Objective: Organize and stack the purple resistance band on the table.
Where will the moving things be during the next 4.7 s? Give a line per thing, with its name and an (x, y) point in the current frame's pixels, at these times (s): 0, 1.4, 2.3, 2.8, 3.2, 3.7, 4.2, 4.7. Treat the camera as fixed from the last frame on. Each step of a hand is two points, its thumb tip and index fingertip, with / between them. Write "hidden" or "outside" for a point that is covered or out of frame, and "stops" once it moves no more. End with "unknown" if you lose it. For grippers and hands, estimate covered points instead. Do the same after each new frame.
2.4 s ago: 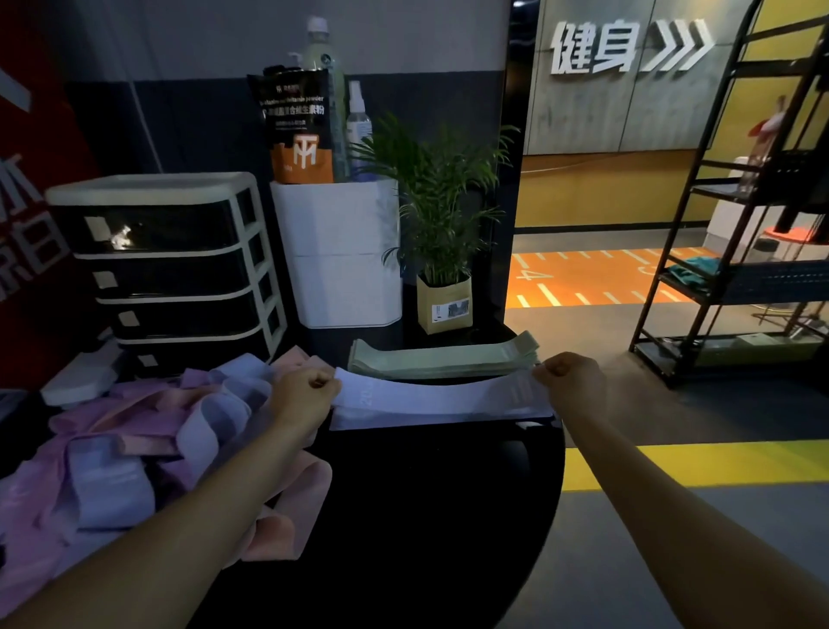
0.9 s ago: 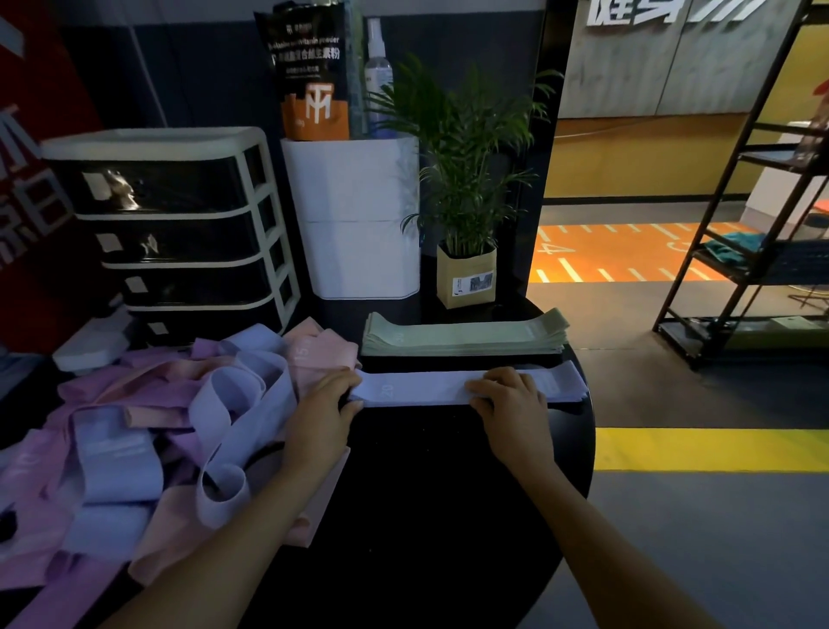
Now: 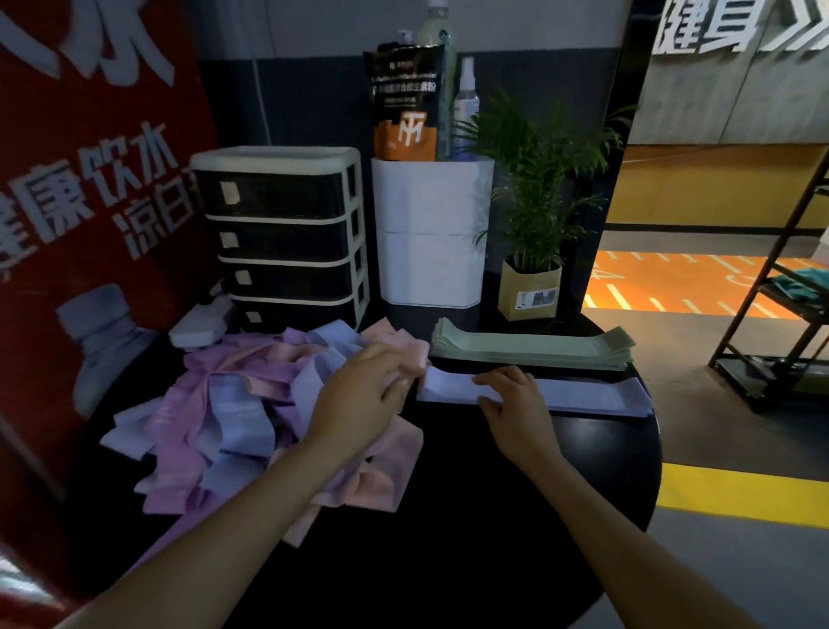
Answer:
lavender resistance band: (315, 376) (338, 358) (344, 318) (384, 320) (375, 318) (352, 327) (345, 330) (383, 326)
left hand: (403, 375)/(413, 366) (314, 292)/(314, 281) (318, 260)/(343, 262) (389, 258)/(387, 226) (383, 230)/(378, 226) (344, 221)/(342, 249) (347, 207)/(370, 209) (388, 238)/(375, 221)
right hand: (481, 397)/(473, 376) (358, 276)/(356, 277) (404, 214)/(401, 212) (384, 234)/(368, 229) (367, 248)/(379, 240) (398, 227)/(386, 232) (375, 219)/(380, 215) (371, 188)/(372, 208)

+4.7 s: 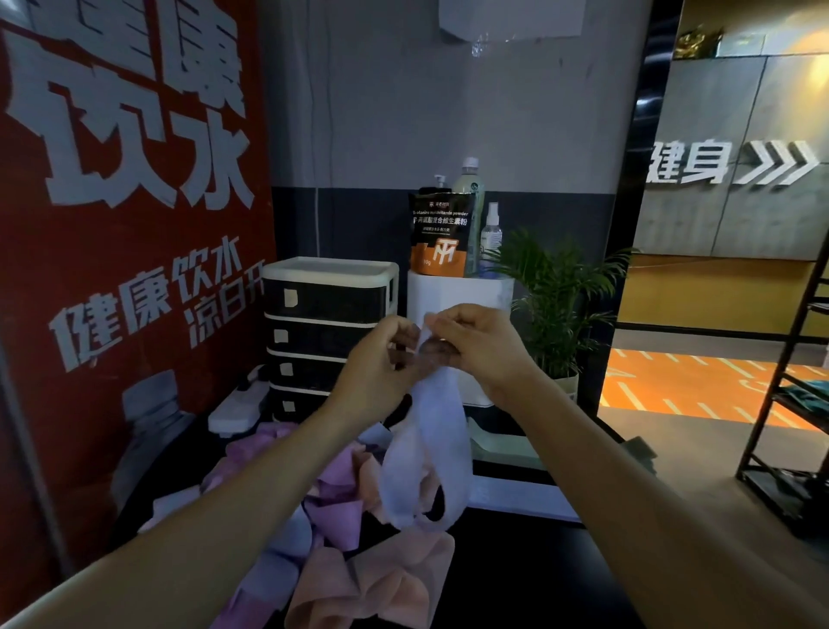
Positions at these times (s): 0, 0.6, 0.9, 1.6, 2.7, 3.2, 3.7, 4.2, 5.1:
lavender resistance band: (434, 434) (432, 424) (461, 422) (493, 446) (547, 417) (570, 472) (572, 496) (572, 497) (561, 497)
left hand: (437, 355)/(425, 339) (443, 409)/(446, 392) (401, 468)/(404, 470) (426, 421)/(428, 418) (462, 350)/(463, 343) (456, 447)/(462, 453) (457, 477)/(454, 483) (457, 477)/(452, 477) (452, 497)/(453, 473)
right hand: (426, 315)/(426, 331) (467, 318)/(465, 324) (536, 335)/(534, 355) (515, 351)/(513, 358) (591, 462)/(611, 476) (653, 475)/(652, 473) (657, 495)/(655, 495) (571, 503)/(571, 480) (563, 509)/(556, 498)

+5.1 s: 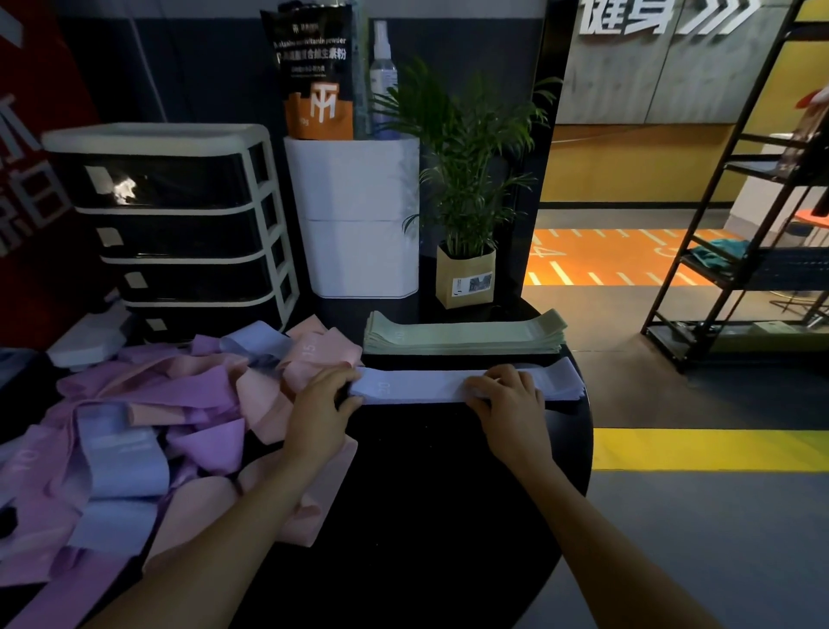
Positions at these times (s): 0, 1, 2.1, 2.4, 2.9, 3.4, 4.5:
lavender resistance band: (453, 385) (388, 397) stops
lavender resistance band: (124, 457) (124, 457) (204, 396) (201, 367) (228, 312) (239, 341) (233, 348)
left hand: (357, 396)/(357, 372) (203, 421)/(216, 402) (156, 400)/(144, 365) (171, 346)/(176, 342) (226, 301)/(218, 289) (207, 316)/(221, 316) (187, 304)/(181, 308)
right hand: (471, 391)/(466, 381) (289, 421)/(282, 396) (230, 286)/(228, 303) (232, 214)/(233, 233) (252, 164)/(251, 180) (287, 235)/(294, 233) (281, 250)/(282, 259)

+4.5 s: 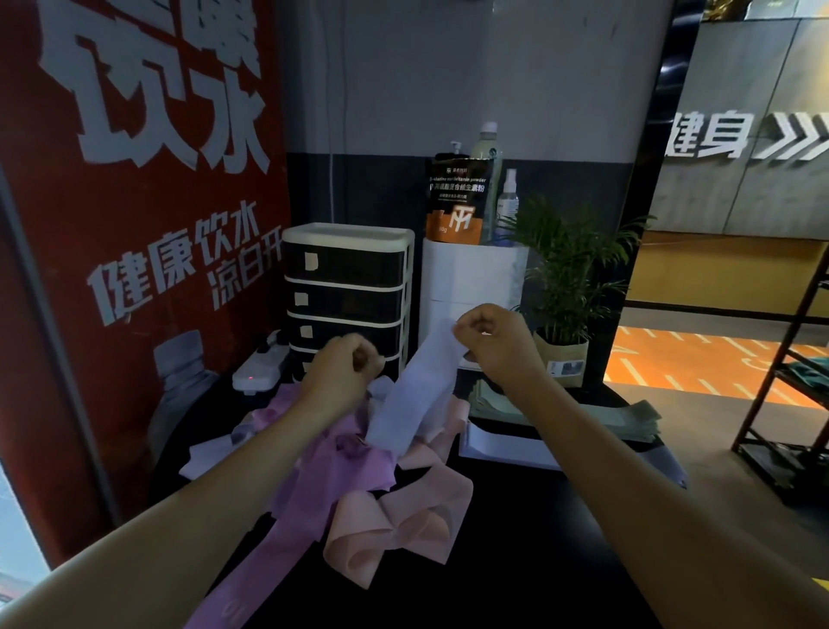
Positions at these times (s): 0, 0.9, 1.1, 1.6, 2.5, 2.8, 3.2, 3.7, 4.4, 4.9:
lavender resistance band: (417, 389) (508, 374) (533, 383) (532, 389) (581, 449) (576, 451) (577, 450) (567, 446) (564, 445) (557, 446)
left hand: (380, 355)/(376, 357) (474, 293)/(482, 279) (494, 294)/(497, 300) (453, 321)/(458, 321) (471, 427)/(468, 434) (471, 433)/(462, 432) (472, 433)/(466, 436) (479, 453)/(472, 425) (468, 448)/(466, 425) (472, 447)/(467, 425)
right hand: (456, 325)/(457, 331) (486, 317)/(487, 325) (501, 337)/(513, 347) (574, 441)/(604, 441) (670, 444)/(671, 441) (667, 453)/(665, 451) (581, 451)/(581, 434) (554, 462)/(550, 450) stops

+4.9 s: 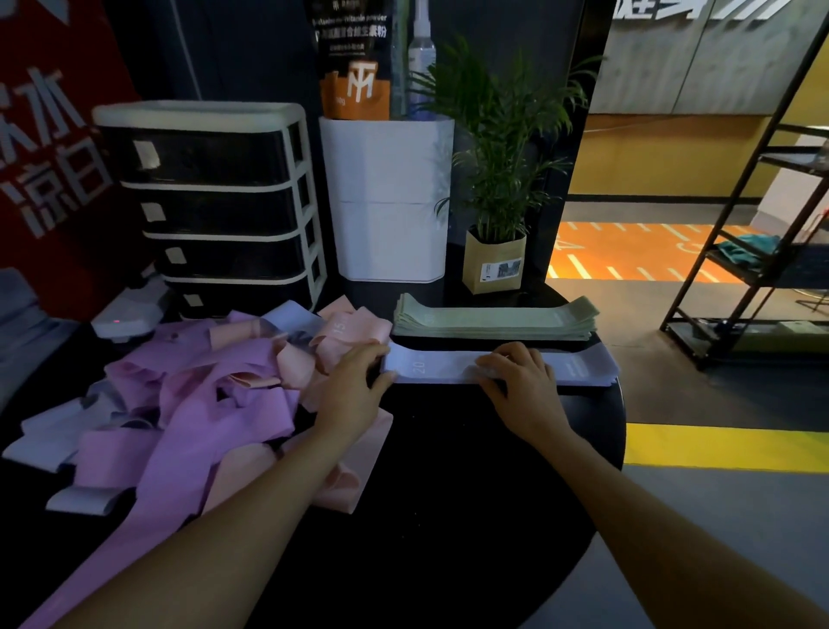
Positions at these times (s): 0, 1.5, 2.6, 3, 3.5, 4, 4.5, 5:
lavender resistance band: (477, 366) (456, 371) stops
lavender resistance band: (291, 318) (256, 288) (310, 250) (354, 315) (368, 333) (321, 318) (338, 342) (358, 344)
left hand: (393, 371)/(387, 347) (237, 328)/(226, 312) (261, 265)/(260, 262) (297, 282)/(293, 281) (337, 288)/(359, 322) (325, 280)/(347, 288) (318, 311)/(339, 313) (334, 310)/(351, 320)
right hand: (479, 375)/(475, 361) (264, 262)/(248, 264) (361, 226)/(352, 227) (362, 295)/(387, 305) (373, 284)/(376, 296) (374, 277)/(380, 257) (375, 334)/(356, 339) (397, 357)/(419, 361)

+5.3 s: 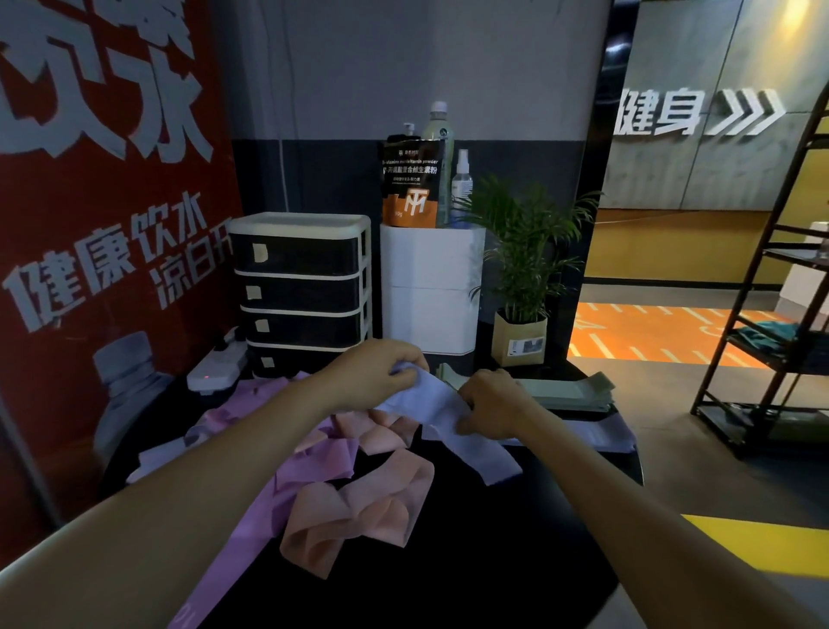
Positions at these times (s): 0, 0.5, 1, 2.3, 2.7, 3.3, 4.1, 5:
lavender resistance band: (447, 418) (476, 439) (492, 440) (511, 429) (506, 429) (514, 429) stops
left hand: (412, 370)/(424, 375) (425, 442)/(425, 443) (404, 422)/(403, 424) (439, 412)/(429, 415) (437, 412)/(428, 411) (434, 431)/(430, 409) (430, 415)/(432, 398) (209, 534)/(200, 501)
right hand: (455, 425)/(475, 412) (537, 436)/(530, 441) (588, 460)/(593, 468) (594, 408)/(594, 395) (503, 436)/(496, 421) (504, 436)/(497, 421) (499, 435)/(492, 420) (220, 503)/(232, 449)

